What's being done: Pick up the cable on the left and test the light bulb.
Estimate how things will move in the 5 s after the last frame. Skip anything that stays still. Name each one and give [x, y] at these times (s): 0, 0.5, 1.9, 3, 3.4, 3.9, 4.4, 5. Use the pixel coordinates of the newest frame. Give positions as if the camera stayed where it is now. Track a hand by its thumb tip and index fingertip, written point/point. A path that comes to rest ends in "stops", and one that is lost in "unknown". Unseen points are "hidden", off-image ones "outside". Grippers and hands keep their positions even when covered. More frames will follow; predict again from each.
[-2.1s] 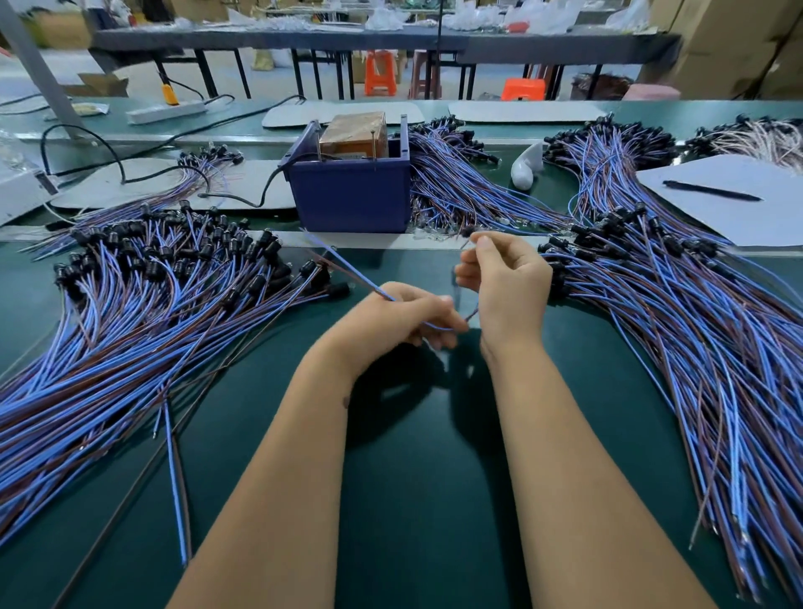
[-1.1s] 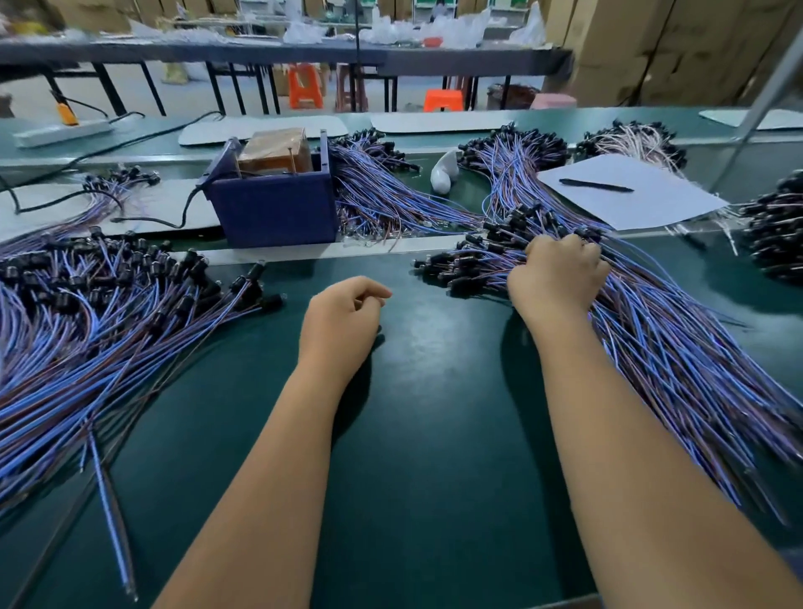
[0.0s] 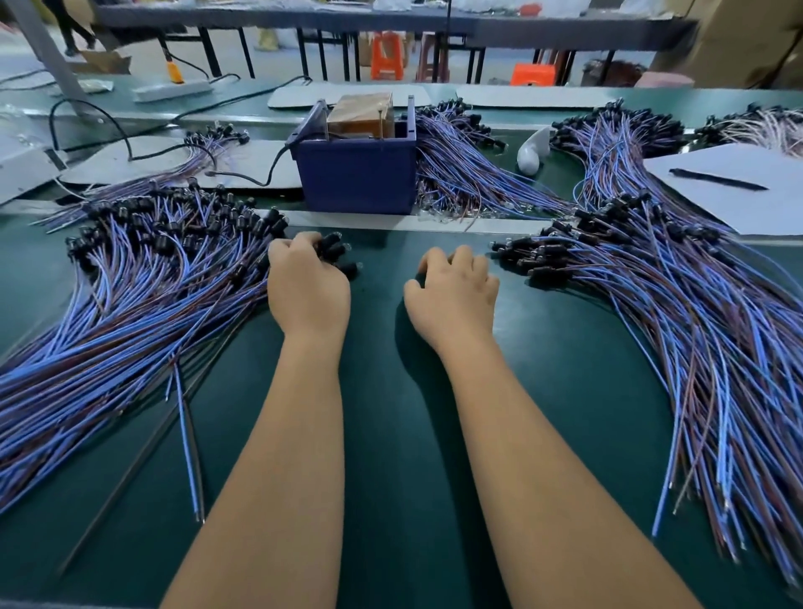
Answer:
blue and brown cable with black bulb socket: [257, 299] [285, 273] [414, 312] [358, 316] [353, 315] [349, 318] [353, 326] [350, 327]
left hand: [308, 262]/[309, 232] [355, 221]/[379, 214] [402, 237]/[423, 230] [338, 249]/[351, 232] [331, 244]/[335, 226] [325, 248]/[329, 227] [312, 254]/[320, 229] [308, 255]/[318, 231]
right hand: [422, 278]/[425, 273] [419, 253]/[411, 262] [414, 238]/[396, 262] [441, 241]/[430, 226] [441, 242]/[431, 228] [433, 248]/[422, 230] stops

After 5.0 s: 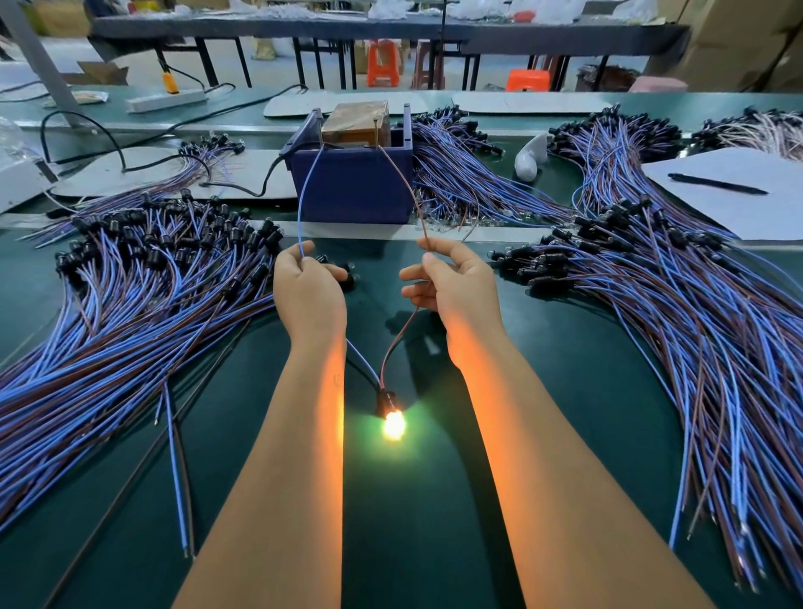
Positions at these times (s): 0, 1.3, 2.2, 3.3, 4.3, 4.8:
blue and brown cable with black bulb socket: [348, 342] [388, 217] [573, 328] hidden hidden hidden
blue and brown cable with black bulb socket: hidden hidden hidden [253, 311] [300, 273] [429, 228]
left hand: [303, 268]/[314, 243] [314, 230]/[329, 225] [567, 337]/[578, 349] [322, 290]/[311, 266] [374, 227]/[417, 224] [359, 225]/[437, 248]
right hand: [428, 258]/[418, 239] [440, 238]/[435, 252] [579, 268]/[551, 251] [428, 276]/[412, 271] [447, 229]/[378, 258] [460, 243]/[443, 240]

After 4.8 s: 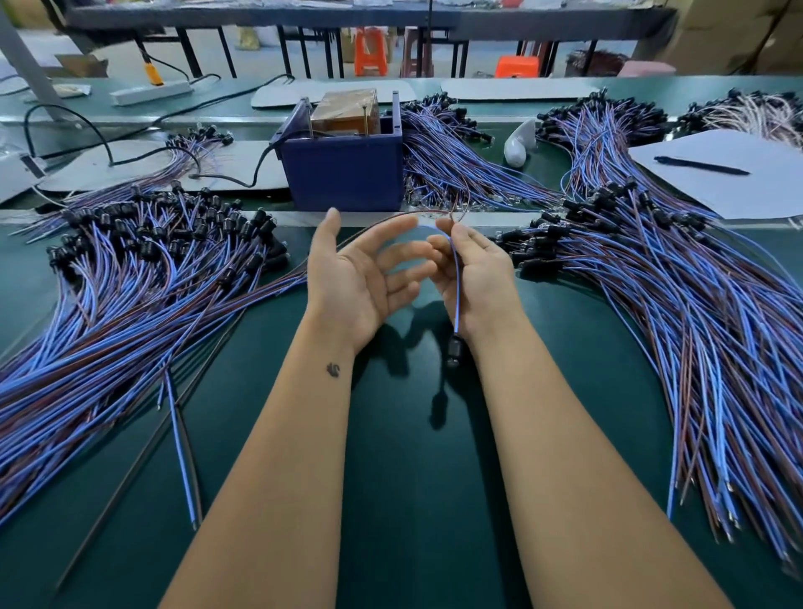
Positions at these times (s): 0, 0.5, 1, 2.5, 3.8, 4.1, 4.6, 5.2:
blue and brown cable with black bulb socket: [420, 213] [362, 266] [388, 269] [340, 314] [336, 312] [337, 311] [336, 310] [373, 303]
left hand: [352, 211]/[428, 231] [340, 235]/[365, 224] [382, 253]/[410, 257] [306, 253]/[319, 235] [291, 250]/[300, 229] [296, 251]/[305, 230] [295, 252]/[302, 230] [384, 237]/[400, 249]
right hand: [451, 227]/[435, 224] [379, 280]/[372, 283] [399, 260]/[387, 263] [429, 243]/[419, 237] [427, 241]/[418, 235] [425, 240]/[415, 236] [427, 241]/[418, 235] [390, 253]/[383, 257]

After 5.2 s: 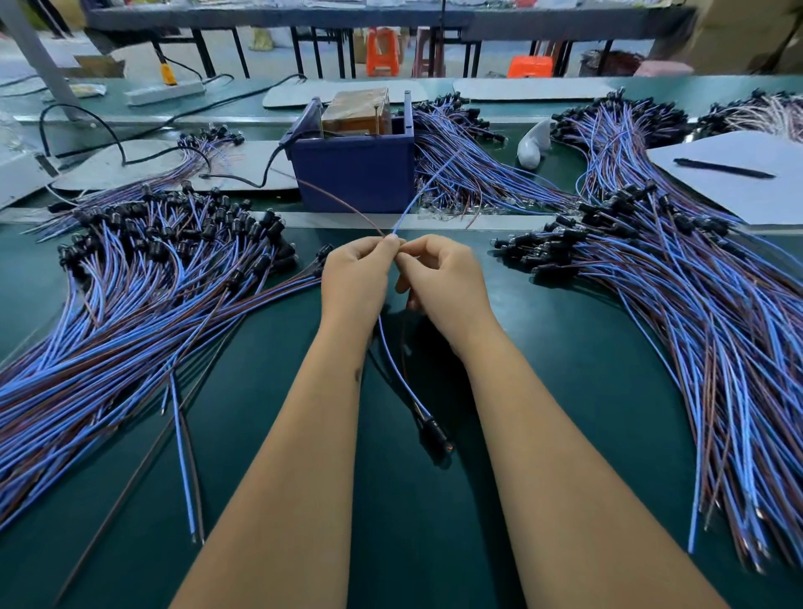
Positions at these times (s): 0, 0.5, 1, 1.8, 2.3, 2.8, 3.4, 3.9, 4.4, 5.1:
blue and brown cable with black bulb socket: [381, 308] [351, 245] [450, 300] [657, 348] [689, 375] [657, 355] hidden hidden hidden hidden
blue and brown cable with black bulb socket: hidden hidden hidden hidden hidden hidden hidden [263, 298] [252, 295] [452, 261]
left hand: [394, 240]/[410, 252] [317, 229]/[323, 231] [387, 254]/[393, 264] [624, 354]/[630, 350] [675, 415]/[707, 424] [578, 391]/[642, 377] [634, 395]/[639, 398] [343, 271]/[312, 254] [325, 234]/[325, 226] [460, 292]/[448, 336]
right hand: [400, 257]/[393, 260] [383, 283]/[394, 303] [523, 226]/[507, 220] [610, 250]/[585, 240] [639, 263]/[617, 257] [595, 236]/[584, 229] [530, 237]/[522, 253] [432, 263]/[415, 267] [417, 262]/[400, 272] [435, 243]/[431, 231]

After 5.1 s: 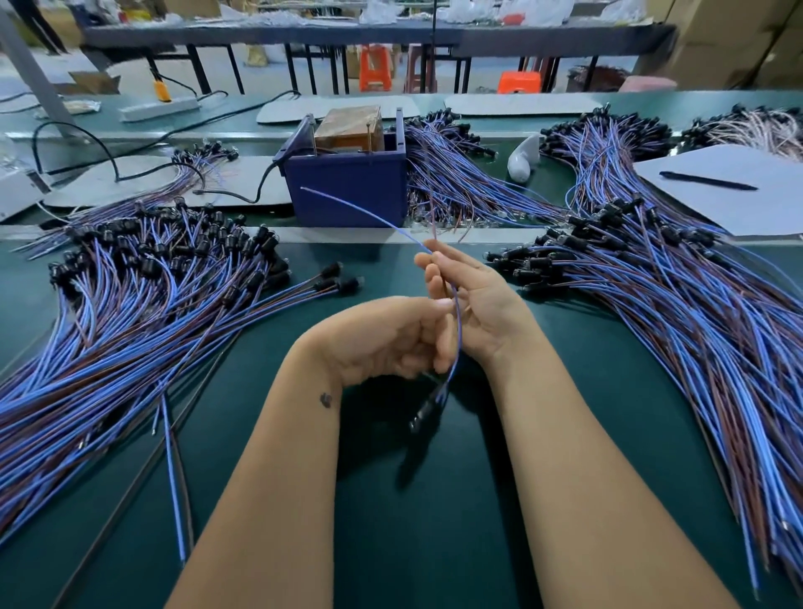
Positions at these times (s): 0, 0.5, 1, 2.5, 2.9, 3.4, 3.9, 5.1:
blue and brown cable with black bulb socket: [445, 276] [393, 267] [399, 271] [342, 340] [343, 340] [382, 300] [346, 250] [484, 310]
left hand: [453, 307]/[442, 352] [385, 267]/[410, 272] [393, 264]/[405, 264] [317, 264]/[336, 257] [320, 263]/[340, 255] [383, 256]/[394, 262] [318, 236]/[322, 243] [488, 273]/[484, 301]
right hand: [428, 259]/[424, 247] [394, 276]/[387, 283] [395, 275]/[389, 281] [417, 266]/[404, 262] [416, 266]/[404, 262] [390, 276]/[382, 281] [380, 292]/[381, 303] [519, 247]/[503, 239]

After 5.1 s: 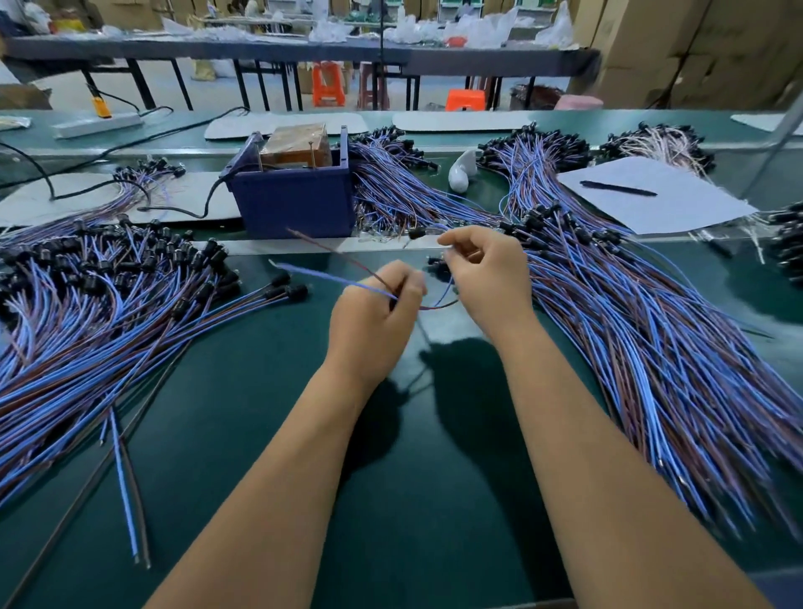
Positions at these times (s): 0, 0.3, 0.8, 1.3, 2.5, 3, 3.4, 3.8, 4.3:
blue and brown cable with black bulb socket: [420, 306] [588, 346] hidden hidden hidden hidden hidden hidden hidden
blue and brown cable with black bulb socket: hidden hidden hidden [207, 325] [205, 310] [270, 286] [399, 290] [349, 283] [336, 303]
left hand: [418, 272]/[418, 298] [544, 396]/[580, 361] [394, 294]/[402, 285] [282, 295]/[267, 272] [267, 260]/[277, 255] [367, 245]/[372, 299] [378, 278]/[384, 310] [335, 263]/[349, 260] [302, 262]/[319, 260]
right hand: [449, 250]/[434, 243] [535, 255]/[515, 251] [476, 256]/[470, 255] [337, 295]/[336, 290] [349, 288]/[341, 295] [383, 261]/[361, 265] [383, 256]/[373, 246] [349, 281]/[341, 284] [368, 260]/[363, 264]

